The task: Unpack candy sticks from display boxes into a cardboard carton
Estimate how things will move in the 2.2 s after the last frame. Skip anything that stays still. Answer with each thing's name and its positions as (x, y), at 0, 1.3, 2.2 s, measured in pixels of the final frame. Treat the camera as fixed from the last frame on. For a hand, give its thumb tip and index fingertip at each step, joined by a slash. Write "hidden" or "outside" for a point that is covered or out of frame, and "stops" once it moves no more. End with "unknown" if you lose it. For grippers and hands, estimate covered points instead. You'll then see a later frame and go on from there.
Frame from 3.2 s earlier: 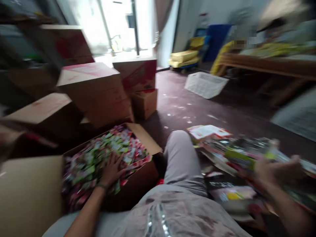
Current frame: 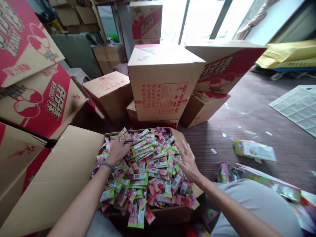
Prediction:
left hand: (131, 142)/(130, 136) (131, 135)/(126, 128) (120, 148)/(116, 137)
right hand: (172, 159)/(172, 145) (159, 146)/(163, 135) (149, 180)/(142, 162)

